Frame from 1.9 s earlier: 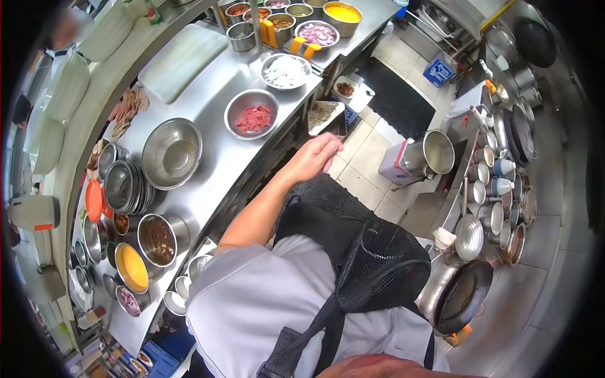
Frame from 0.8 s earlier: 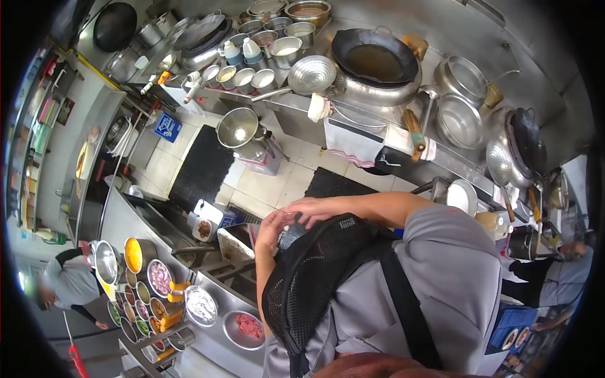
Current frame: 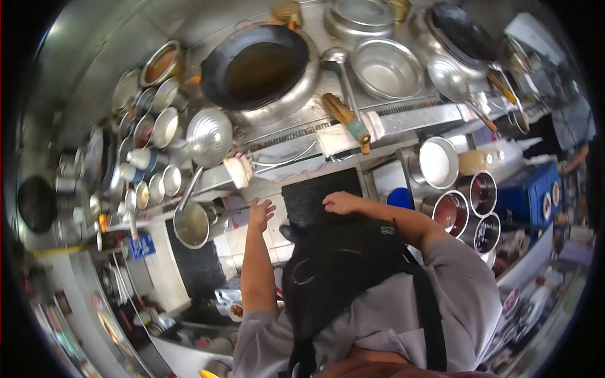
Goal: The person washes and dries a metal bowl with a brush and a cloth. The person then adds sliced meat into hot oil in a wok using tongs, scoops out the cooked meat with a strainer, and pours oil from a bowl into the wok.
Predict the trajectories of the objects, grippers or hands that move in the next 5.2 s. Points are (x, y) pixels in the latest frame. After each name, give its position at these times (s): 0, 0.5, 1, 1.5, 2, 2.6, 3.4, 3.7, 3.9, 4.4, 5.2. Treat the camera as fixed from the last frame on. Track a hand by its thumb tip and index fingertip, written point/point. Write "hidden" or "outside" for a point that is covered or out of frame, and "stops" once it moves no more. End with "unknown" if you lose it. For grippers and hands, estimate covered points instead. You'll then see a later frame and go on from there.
bamboo wok brush: (347, 122) (347, 122) (347, 122) (343, 114) (346, 102) (406, 83) (386, 70) (387, 66) (367, 78) (375, 87) (412, 82)
folded off-white cloth: (238, 169) (238, 169) (238, 169) (239, 170) (238, 170) (358, 84) (363, 79) (364, 81) (358, 74) (362, 79) (361, 53)
white towel with pink stripes: (301, 173) (301, 173) (286, 195) (287, 165) hidden hidden hidden hidden hidden hidden hidden
left hand: (268, 201)/(259, 198) (273, 186)/(271, 184) (287, 200)/(290, 192) (231, 171)/(223, 170) (224, 163)/(234, 155) (355, 72)/(355, 77) (369, 74)/(360, 71) (370, 76)/(360, 72) (368, 75)/(357, 71) (368, 73)/(356, 70) (366, 54)/(357, 51)
right hand: (327, 210)/(325, 205) (316, 216)/(319, 212) (273, 190)/(278, 187) (349, 130)/(360, 111) (367, 107)/(360, 101) (415, 82)/(419, 75) (397, 52)/(393, 59) (396, 48)/(390, 52) (379, 57)/(379, 64) (388, 67)/(387, 74) (421, 77)/(417, 71)

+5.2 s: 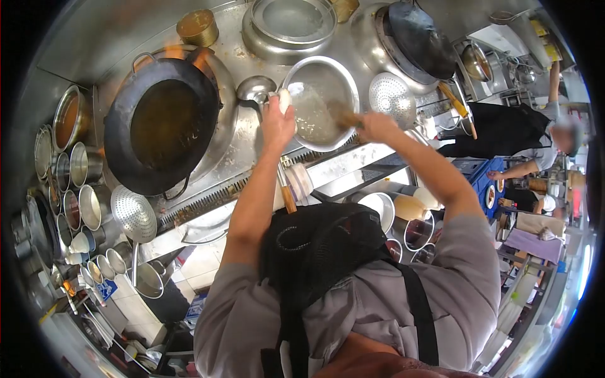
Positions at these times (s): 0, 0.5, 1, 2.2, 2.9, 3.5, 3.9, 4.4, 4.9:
stainless steel bowl: (320, 104) (314, 100) (315, 106) (318, 109) (315, 108) (316, 107) (319, 108) (322, 110) (334, 115)
bamboo wok brush: (348, 117) (309, 100) (328, 133) (324, 103) (357, 97) (348, 114) (331, 106) (325, 136) (334, 141)
folded off-white cloth: (285, 101) (276, 115) (274, 113) (273, 118) (276, 120) (268, 121) (283, 118) (283, 115) (296, 118)
left hand: (292, 107)/(279, 100) (280, 111)/(272, 106) (279, 110)/(269, 107) (277, 117)/(270, 111) (279, 119)/(265, 112) (274, 119)/(267, 117) (287, 115)/(278, 108) (287, 111)/(275, 107) (300, 115)/(287, 111)
right hand: (360, 131)/(357, 119) (316, 111)/(316, 96) (343, 143)/(346, 144) (330, 135)/(339, 114) (366, 127)/(368, 110) (358, 127)/(351, 118) (345, 119)/(339, 112) (333, 143)/(331, 142) (345, 150)/(337, 141)

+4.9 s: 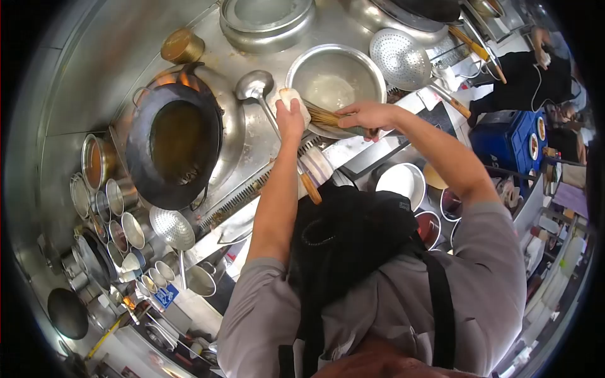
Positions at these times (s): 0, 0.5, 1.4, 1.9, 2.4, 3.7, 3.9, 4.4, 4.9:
stainless steel bowl: (336, 90) (335, 91) (337, 91) (332, 92) (328, 89) (326, 80) (317, 68) (329, 72) (339, 113)
bamboo wok brush: (333, 120) (332, 105) (347, 127) (337, 127) (356, 97) (335, 77) (349, 70) (383, 134) (404, 149)
folded off-white cloth: (294, 104) (297, 106) (289, 101) (287, 107) (289, 107) (298, 79) (306, 62) (327, 104) (342, 159)
left hand: (296, 100)/(284, 99) (299, 100)/(288, 97) (289, 95)/(279, 94) (292, 101)/(283, 100) (293, 104)/(283, 101) (304, 84)/(291, 75) (314, 76)/(306, 63) (320, 121)/(328, 111) (336, 171)/(341, 169)
right hand: (344, 127)/(338, 118) (345, 119)/(343, 111) (358, 134)/(353, 125) (351, 132)/(350, 133) (371, 108)/(370, 103) (347, 77)/(339, 76) (359, 68)/(350, 70) (390, 142)/(386, 136) (401, 170)/(408, 157)

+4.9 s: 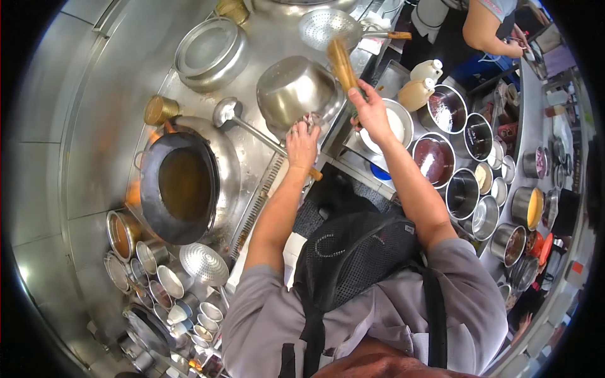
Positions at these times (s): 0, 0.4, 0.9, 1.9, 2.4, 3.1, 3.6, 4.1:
bamboo wok brush: (345, 76) (344, 76) (248, 158) (264, 172) (263, 178) (253, 67) (258, 65) (273, 45)
folded off-white cloth: (311, 122) (323, 145) (255, 235) (238, 283) (253, 274) (308, 91) stops
left hand: (313, 135)/(315, 130) (323, 158)/(326, 149) (264, 236)/(248, 237) (238, 281)/(230, 281) (242, 278)/(249, 257) (308, 103)/(303, 92) stops
right hand: (351, 91)/(358, 83) (351, 95)/(358, 85) (277, 189)/(264, 165) (275, 196)/(275, 172) (272, 195)/(272, 174) (272, 63)/(259, 53) (269, 42)/(257, 45) (292, 45)/(278, 38)

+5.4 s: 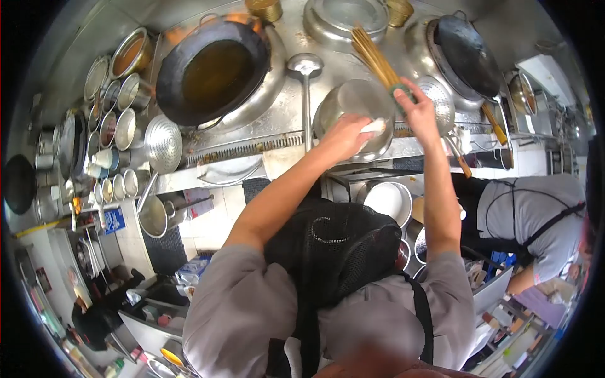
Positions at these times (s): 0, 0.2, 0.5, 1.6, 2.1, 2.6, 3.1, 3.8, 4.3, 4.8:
bamboo wok brush: (381, 68) (315, 110) (287, 113) (284, 133) stops
folded off-white cloth: (374, 127) (283, 151) (184, 197) (188, 177) stops
left hand: (370, 136)/(369, 122) (282, 149)/(279, 138) (187, 197)/(182, 187) (172, 196)/(163, 194) (236, 257)/(239, 261) (227, 243)/(230, 246) (235, 240)/(237, 241) (231, 239)/(232, 238) (226, 230)/(225, 228) (224, 237)/(225, 239)
right hand: (397, 93)/(399, 81) (335, 122)/(331, 113) (280, 139)/(294, 125) (291, 168)/(305, 153) (318, 185)/(325, 168) (288, 184)/(282, 174) (358, 164)/(355, 166) (384, 150)/(378, 144) (348, 164)/(358, 161) (306, 152)/(322, 130)

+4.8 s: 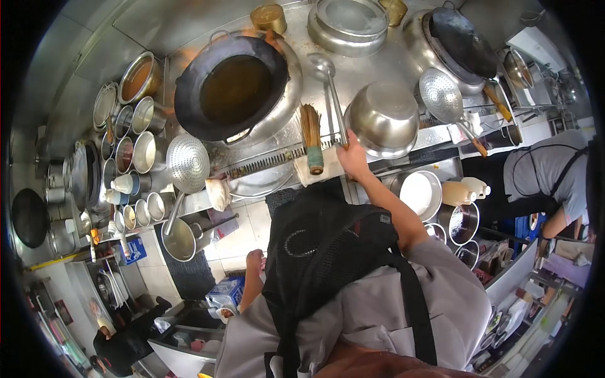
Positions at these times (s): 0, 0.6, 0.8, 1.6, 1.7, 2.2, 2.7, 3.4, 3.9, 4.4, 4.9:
stainless steel bowl: (382, 119) (382, 119) (382, 119) (382, 119) (382, 119) (382, 119) (378, 117) (401, 97) (398, 100) (387, 113) (391, 102)
steel ladle with wooden handle: (335, 102) (445, 26) (422, 2) (341, 120) (339, 128) (334, 139) stops
left hand: (260, 251)/(262, 253) (260, 237)/(262, 236) (270, 250)/(272, 251) (261, 247)/(262, 246) (258, 247)/(260, 248) (251, 238)/(253, 237) (262, 254)/(264, 257) (259, 239)/(259, 237) stops
right hand: (340, 152)/(351, 130) (434, 41)/(436, 39) (420, 29)/(421, 23) (348, 169)/(353, 149) (344, 176)/(349, 158) (389, 157)/(386, 157) (397, 149)/(395, 147) (429, 127)/(420, 122) (427, 125)/(418, 122) (425, 131)/(416, 130) (429, 122)/(422, 118)

